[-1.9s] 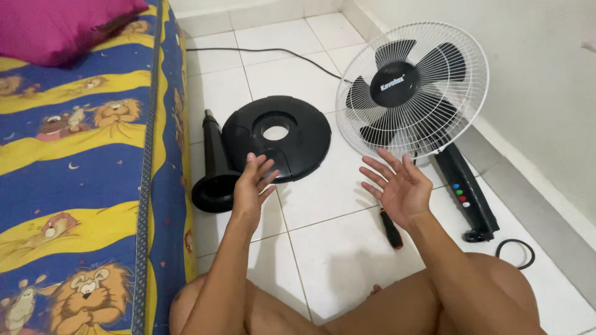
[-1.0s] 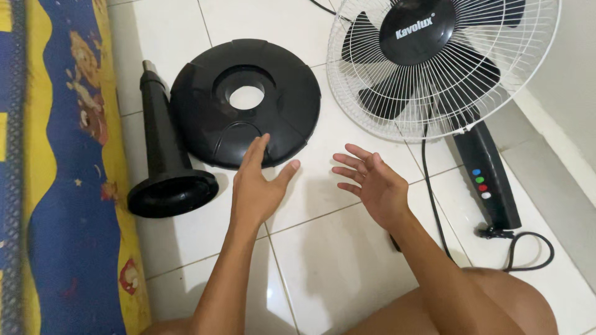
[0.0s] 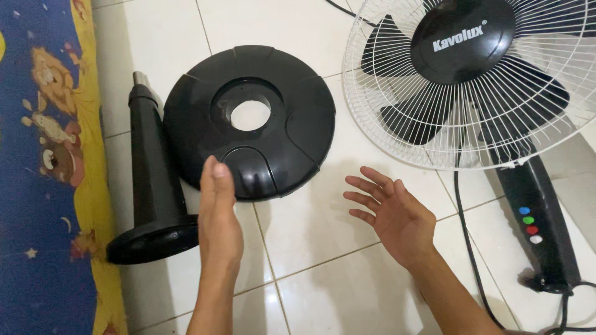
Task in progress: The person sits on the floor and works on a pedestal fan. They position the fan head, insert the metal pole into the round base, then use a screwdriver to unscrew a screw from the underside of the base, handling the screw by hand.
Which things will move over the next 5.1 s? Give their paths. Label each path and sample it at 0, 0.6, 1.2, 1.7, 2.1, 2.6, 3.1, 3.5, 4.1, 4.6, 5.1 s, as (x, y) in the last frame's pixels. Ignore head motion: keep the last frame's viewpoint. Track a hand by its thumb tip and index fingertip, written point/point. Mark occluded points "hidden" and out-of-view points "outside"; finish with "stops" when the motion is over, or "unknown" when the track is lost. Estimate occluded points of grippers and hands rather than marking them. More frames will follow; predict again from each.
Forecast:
round black fan base: (250, 121) (250, 121) (266, 143) (285, 178) (281, 179) (301, 208) (311, 232) (309, 230) (310, 225) (315, 215) (313, 214)
black fan pole with metal tip: (153, 169) (153, 169) (153, 169) (153, 169) (153, 169) (153, 169) (153, 169) (153, 169) (152, 167) (149, 151) (153, 132)
left hand: (218, 170)/(211, 160) (298, 205)/(275, 165) (328, 240)/(292, 194) (334, 254)/(301, 218) (311, 228)/(288, 201) (328, 257)/(311, 236) (291, 228)/(273, 209) (154, 168)/(119, 161) (186, 182)/(121, 165) (179, 174)/(116, 153) (192, 171)/(128, 140)
right hand: (400, 180)/(362, 170) (399, 182)/(360, 171) (380, 197)/(355, 183) (350, 235)/(346, 209) (340, 234)/(338, 211) (340, 244)/(340, 219) (340, 249)/(339, 231) (338, 245)/(337, 225) (335, 238)/(338, 220) (339, 231)/(341, 212) (345, 226)/(346, 206)

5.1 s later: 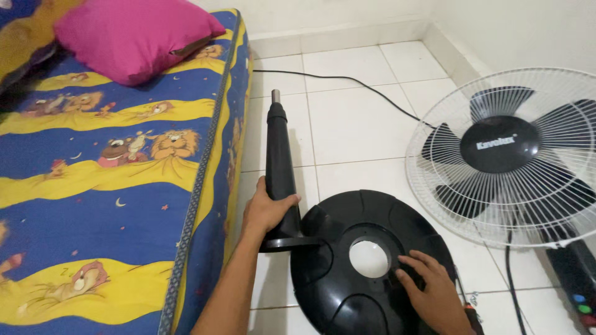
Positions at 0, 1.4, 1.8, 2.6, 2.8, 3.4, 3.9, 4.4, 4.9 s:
black fan pole with metal tip: (280, 172) (367, 173) (393, 193) (404, 195) (404, 195) (413, 197) (414, 200) (398, 210) (390, 210)
left hand: (298, 200)/(262, 176) (396, 249)/(355, 209) (396, 261)/(362, 216) (395, 262)/(370, 215) (394, 263)/(368, 218) (397, 263)/(375, 215) (395, 262)/(371, 216) (396, 261)/(365, 214) (394, 261)/(365, 217)
right hand: (400, 274)/(402, 259) (383, 274)/(399, 238) (382, 273)/(397, 241) (378, 273)/(390, 239) (378, 272)/(388, 245) stops

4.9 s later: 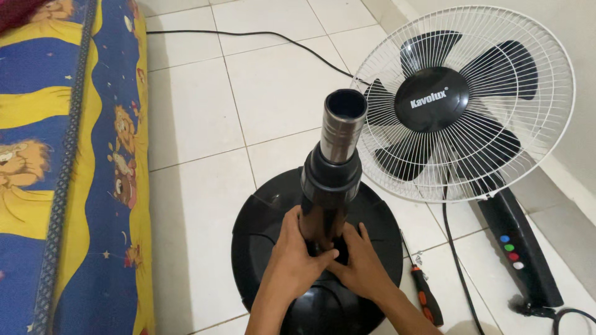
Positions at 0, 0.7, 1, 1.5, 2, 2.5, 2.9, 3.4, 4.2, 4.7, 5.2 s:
black fan pole with metal tip: (328, 191) (329, 188) (330, 188) (335, 187) (341, 185) (351, 183) (353, 181) (345, 173) (348, 171) (350, 170) (338, 176)
left hand: (336, 253)/(300, 206) (338, 252)/(300, 202) (338, 252)/(298, 203) (338, 249)/(312, 192) (335, 249)/(312, 197) (339, 251)/(312, 198) (298, 278)/(284, 221) (334, 280)/(285, 227) (325, 277)/(285, 232) (323, 277)/(286, 231) (326, 270)/(285, 229)
right hand: (323, 261)/(330, 226) (323, 261)/(330, 223) (322, 264)/(329, 224) (319, 262)/(330, 225) (321, 261)/(329, 234) (323, 262)/(335, 225) (315, 264)/(330, 230) (315, 261)/(332, 222) (309, 258)/(331, 226) (308, 256)/(331, 224) (317, 219)/(370, 167)

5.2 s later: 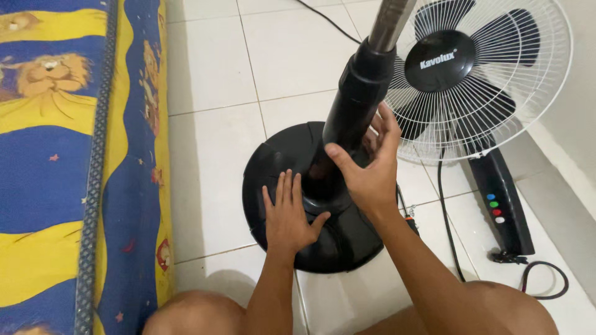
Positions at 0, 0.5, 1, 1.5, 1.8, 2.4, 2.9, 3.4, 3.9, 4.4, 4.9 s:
left hand: (329, 213)/(294, 174) (332, 213)/(289, 183) (333, 212)/(295, 181) (332, 216)/(296, 184) stops
right hand: (330, 150)/(382, 106) (323, 94)/(353, 85) (323, 97)/(350, 85) (323, 100)/(348, 82) (324, 107)/(342, 91) (331, 120)/(329, 109) (332, 123)/(331, 108) (328, 123)/(330, 106) (333, 124)/(332, 102) (337, 121)/(338, 88) (329, 116)/(333, 102)

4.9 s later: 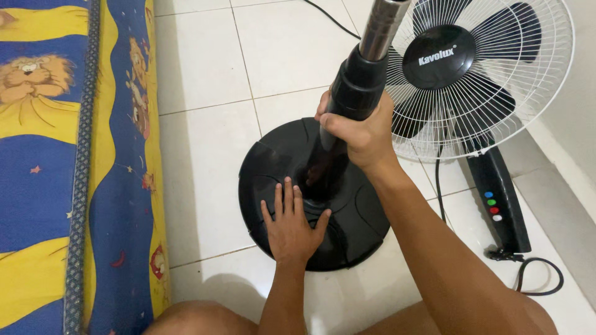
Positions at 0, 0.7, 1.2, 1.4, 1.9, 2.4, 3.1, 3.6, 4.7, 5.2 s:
round black fan base: (316, 192) (316, 192) (318, 193) (318, 193) (318, 191) (318, 190) (316, 191) (304, 195) (315, 200) (315, 201)
black fan pole with metal tip: (348, 105) (350, 105) (349, 109) (351, 112) (351, 110) (351, 110) (342, 96) (321, 100) (340, 113) (340, 118)
left hand: (328, 211)/(293, 187) (328, 213)/(293, 187) (330, 212)/(293, 182) (329, 212)/(293, 184) (327, 209)/(299, 183) (327, 210)/(300, 182) (314, 207)/(293, 177) (288, 208)/(266, 177) (314, 219)/(283, 175) (308, 216)/(276, 174)
right hand: (325, 118)/(330, 103) (330, 124)/(331, 100) (314, 151)/(331, 120) (314, 151)/(328, 127) (314, 150)/(327, 127) (315, 149)/(331, 124) (309, 134)/(343, 115) (295, 153)/(321, 109) (322, 170)/(325, 119) (307, 141)/(331, 114)

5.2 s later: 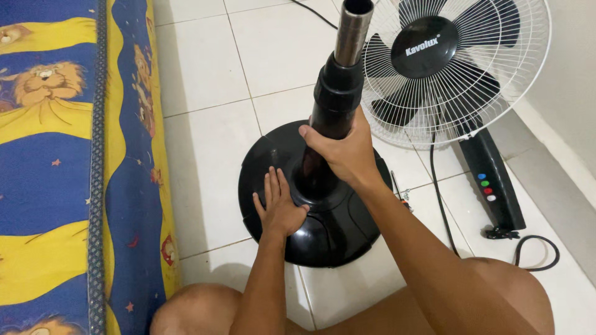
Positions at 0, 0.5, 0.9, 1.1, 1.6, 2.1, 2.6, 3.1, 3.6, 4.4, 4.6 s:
black fan pole with metal tip: (333, 109) (333, 108) (333, 108) (333, 105) (319, 109) (323, 106) (320, 110) (327, 105) (329, 111) stops
left hand: (309, 207)/(277, 168) (305, 213)/(279, 169) (309, 207)/(278, 167) (310, 206)/(280, 167) (277, 184)/(253, 168) (279, 191)/(268, 165) (304, 200)/(282, 166) (306, 204)/(283, 170) (307, 199)/(275, 171) (305, 210)/(271, 173) (306, 210)/(271, 173)
right hand: (302, 129)/(323, 103) (301, 132)/(323, 105) (294, 125)/(344, 93) (301, 120)/(343, 95) (291, 127)/(327, 98) (307, 140)/(322, 95) (328, 149)/(311, 108) (327, 170)/(329, 124) (315, 209)/(351, 165) (309, 213)/(349, 167) (310, 214)/(349, 168)

